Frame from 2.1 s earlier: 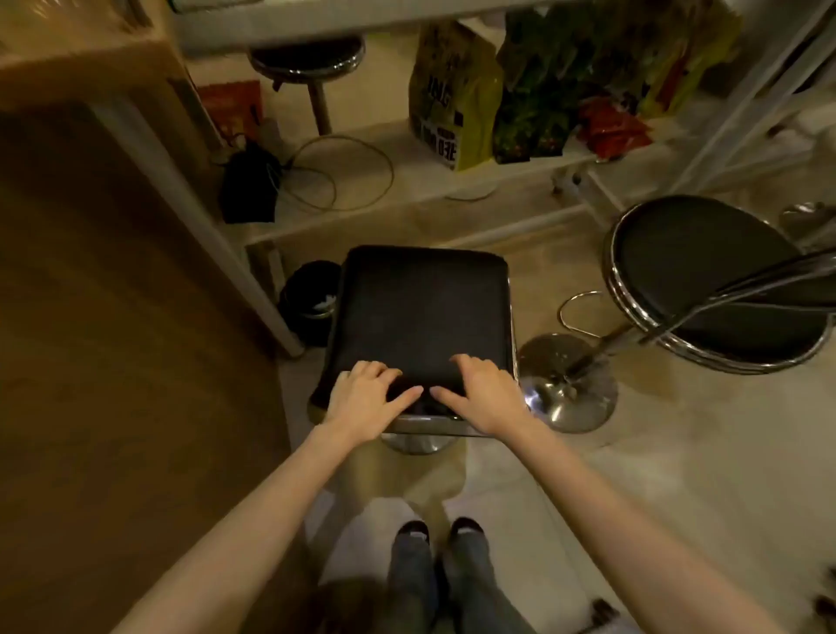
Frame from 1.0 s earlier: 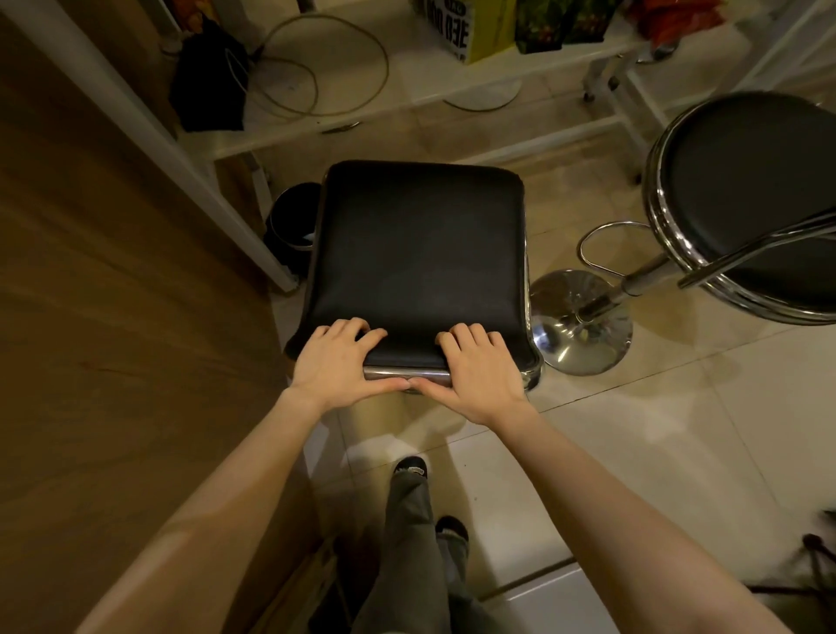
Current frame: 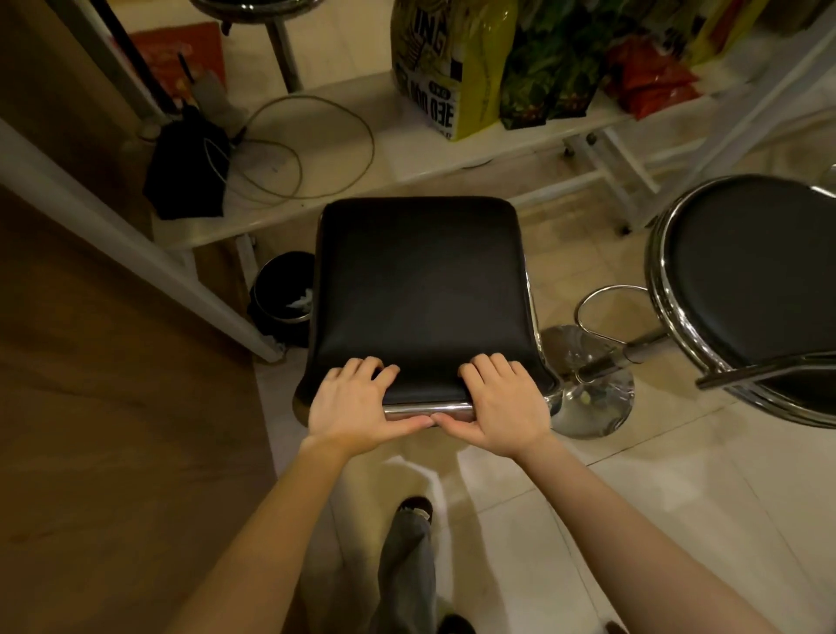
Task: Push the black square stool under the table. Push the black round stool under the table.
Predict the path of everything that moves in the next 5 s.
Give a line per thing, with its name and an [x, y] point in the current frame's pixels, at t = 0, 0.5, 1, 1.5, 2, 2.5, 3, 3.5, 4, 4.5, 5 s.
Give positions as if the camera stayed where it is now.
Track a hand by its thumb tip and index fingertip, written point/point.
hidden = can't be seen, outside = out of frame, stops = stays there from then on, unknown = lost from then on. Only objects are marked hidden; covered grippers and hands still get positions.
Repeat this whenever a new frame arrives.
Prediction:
black square stool: [421, 303] [427, 286] [426, 281] [427, 275] [426, 264] [453, 262] stops
black round stool with chrome backrest: [758, 290] [758, 290] [758, 290] [758, 290] [758, 290] [758, 290] [760, 297] [746, 299] [740, 299] [738, 298] [737, 279]
left hand: [435, 415]/[396, 361] [444, 382]/[407, 333] [497, 361]/[442, 333] [497, 357]/[440, 358] [540, 327]/[500, 280] outside outside outside outside outside outside
right hand: [433, 405]/[468, 381] [447, 377]/[477, 354] [498, 330]/[517, 322] [500, 325]/[514, 313] [548, 307]/[559, 263] outside outside outside outside outside outside

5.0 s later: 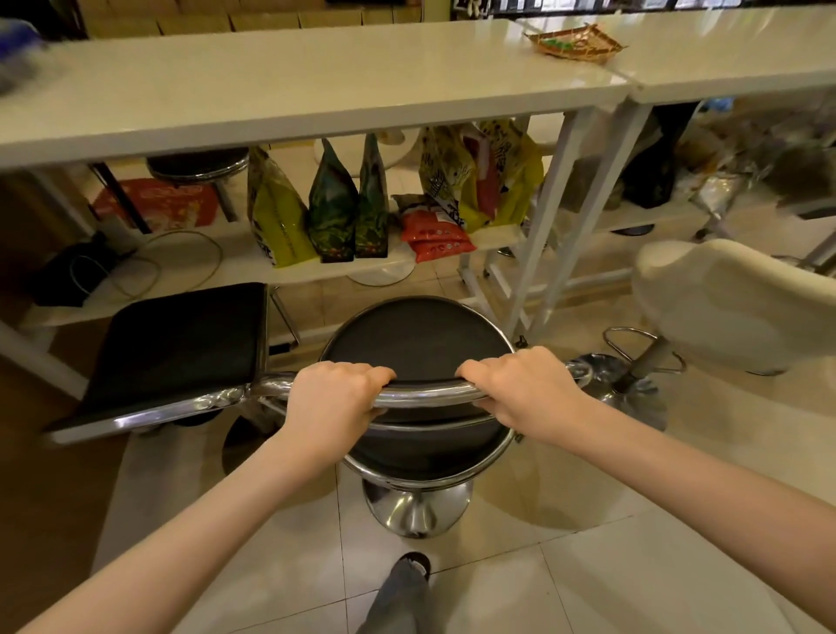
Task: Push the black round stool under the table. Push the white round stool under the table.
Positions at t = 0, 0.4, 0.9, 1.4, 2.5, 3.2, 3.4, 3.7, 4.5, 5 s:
black round stool with chrome backrest: [418, 388] [418, 362] [417, 330] [414, 296] [416, 281] [415, 278] [415, 277] [415, 278] [367, 293] [367, 293]
left hand: [368, 420]/[380, 389] [385, 363]/[394, 333] [388, 286]/[396, 262] [377, 242]/[383, 222] [392, 220]/[395, 202] [417, 217]/[414, 199] [416, 218]/[414, 203] [414, 218]/[412, 204] [625, 213]/[624, 155] [814, 283]/[818, 224]
right hand: [465, 389]/[457, 368] [462, 337]/[453, 313] [446, 284]/[436, 262] [433, 233]/[426, 214] [446, 215]/[438, 196] [465, 208]/[454, 192] [464, 207]/[452, 189] [463, 210]/[448, 189] [616, 219]/[638, 159] outside

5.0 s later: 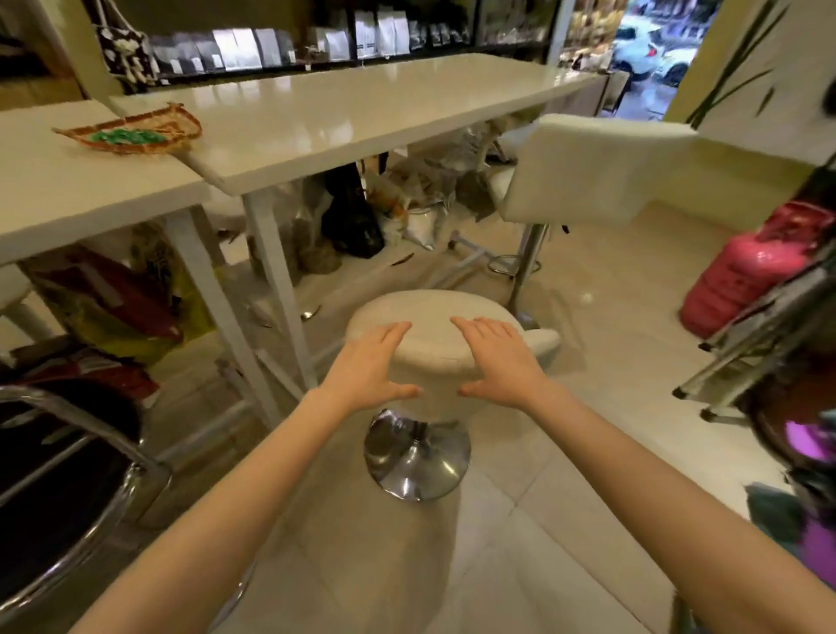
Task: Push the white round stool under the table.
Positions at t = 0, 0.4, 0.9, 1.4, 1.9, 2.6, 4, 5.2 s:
white round low-back stool: [431, 346] [450, 338] [444, 334] [446, 335] [440, 328] [422, 299] stops
left hand: [423, 387]/[409, 315] [454, 384]/[439, 317] [445, 384]/[444, 337] [460, 381]/[447, 351] [454, 362]/[438, 341] [426, 324]/[413, 304] [464, 309]/[446, 290] [503, 281]/[460, 277]
right hand: [451, 388]/[452, 310] [492, 383]/[483, 318] [489, 384]/[477, 344] [500, 376]/[487, 343] [504, 372]/[490, 342] [479, 326]/[465, 300] [498, 290]/[477, 269] [515, 287]/[480, 258]

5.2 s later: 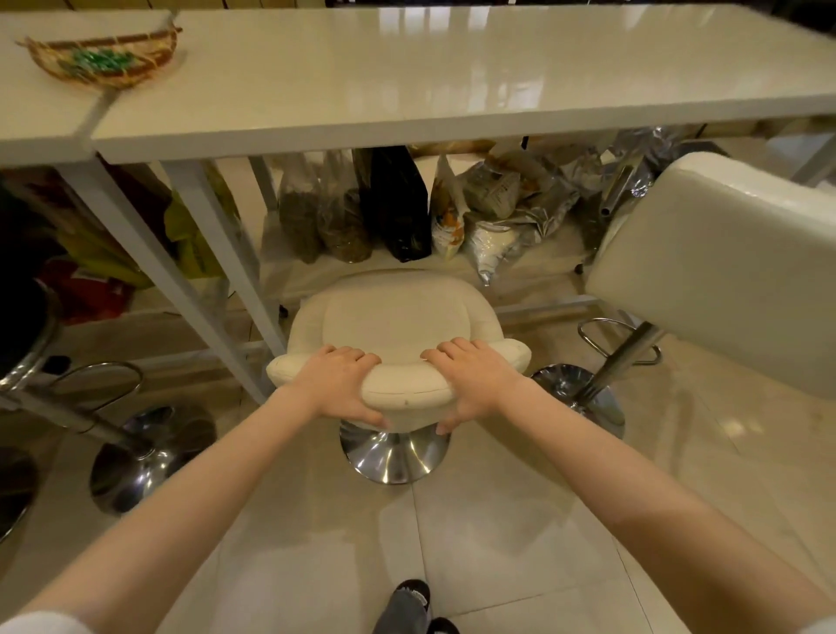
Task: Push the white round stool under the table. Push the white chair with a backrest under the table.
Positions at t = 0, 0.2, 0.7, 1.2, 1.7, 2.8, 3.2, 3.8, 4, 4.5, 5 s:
white chair with backrest and armrests: [725, 268] [725, 268] [725, 268] [794, 273] [806, 276] outside outside outside stops
left hand: [391, 419]/[378, 366] [419, 363]/[397, 318] [712, 292]/[714, 219] outside outside/[826, 202] outside outside outside outside outside outside
right hand: [435, 428]/[422, 353] [436, 375]/[446, 303] [736, 313]/[823, 252] outside outside outside outside outside outside outside outside

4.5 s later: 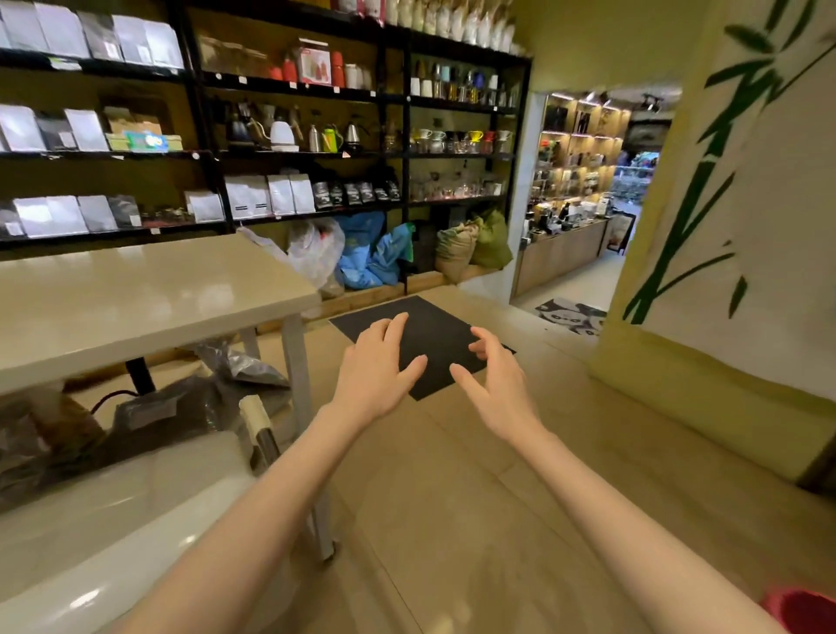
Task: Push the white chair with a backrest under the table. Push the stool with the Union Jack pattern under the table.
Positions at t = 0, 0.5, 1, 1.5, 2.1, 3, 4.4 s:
Union Jack pattern stool: hidden hidden hidden hidden [231, 221] [150, 289] [128, 312]
left hand: [424, 353]/[404, 308] [428, 246]/[415, 216] [402, 217]/[389, 197] [348, 211]/[334, 198] [278, 208]/[265, 200] [188, 249]/[161, 248] [163, 263]/[162, 272]
right hand: [453, 361]/[472, 324] [447, 244]/[458, 224] [408, 216]/[412, 202] [354, 210]/[354, 200] [284, 203]/[279, 194] [190, 240]/[172, 237] [166, 267]/[150, 269]

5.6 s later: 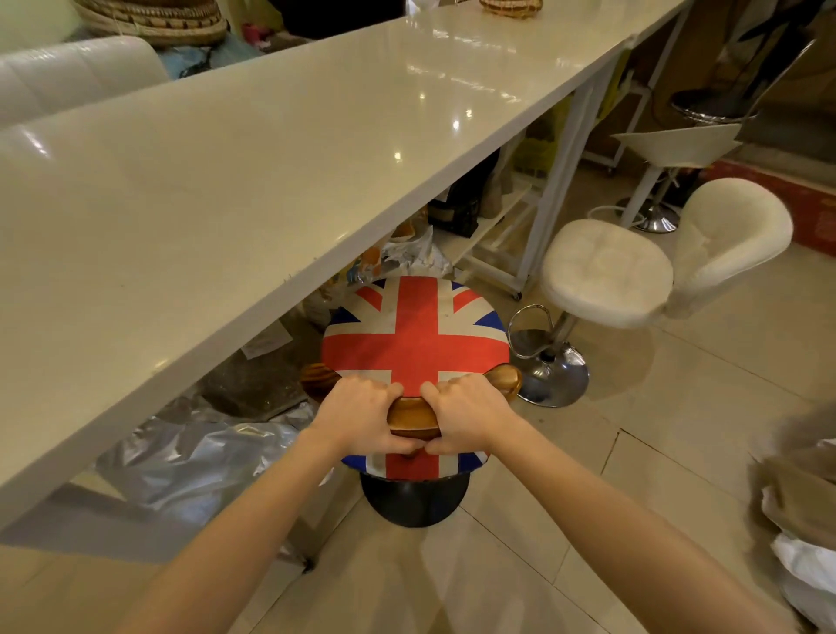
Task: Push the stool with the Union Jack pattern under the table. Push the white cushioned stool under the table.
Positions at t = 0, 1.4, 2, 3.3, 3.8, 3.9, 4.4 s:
Union Jack pattern stool: [415, 363] [467, 342] [478, 338] [611, 277] hidden hidden hidden
left hand: [429, 436]/[395, 409] [540, 372]/[493, 369] [548, 362]/[500, 364] [809, 229]/[769, 185] outside/[812, 204] outside/[798, 205] [799, 225]/[742, 209]
right hand: [416, 436]/[428, 394] [531, 383]/[506, 350] [539, 374]/[514, 346] [795, 247]/[794, 176] outside outside/[830, 180] [784, 228]/[745, 194]

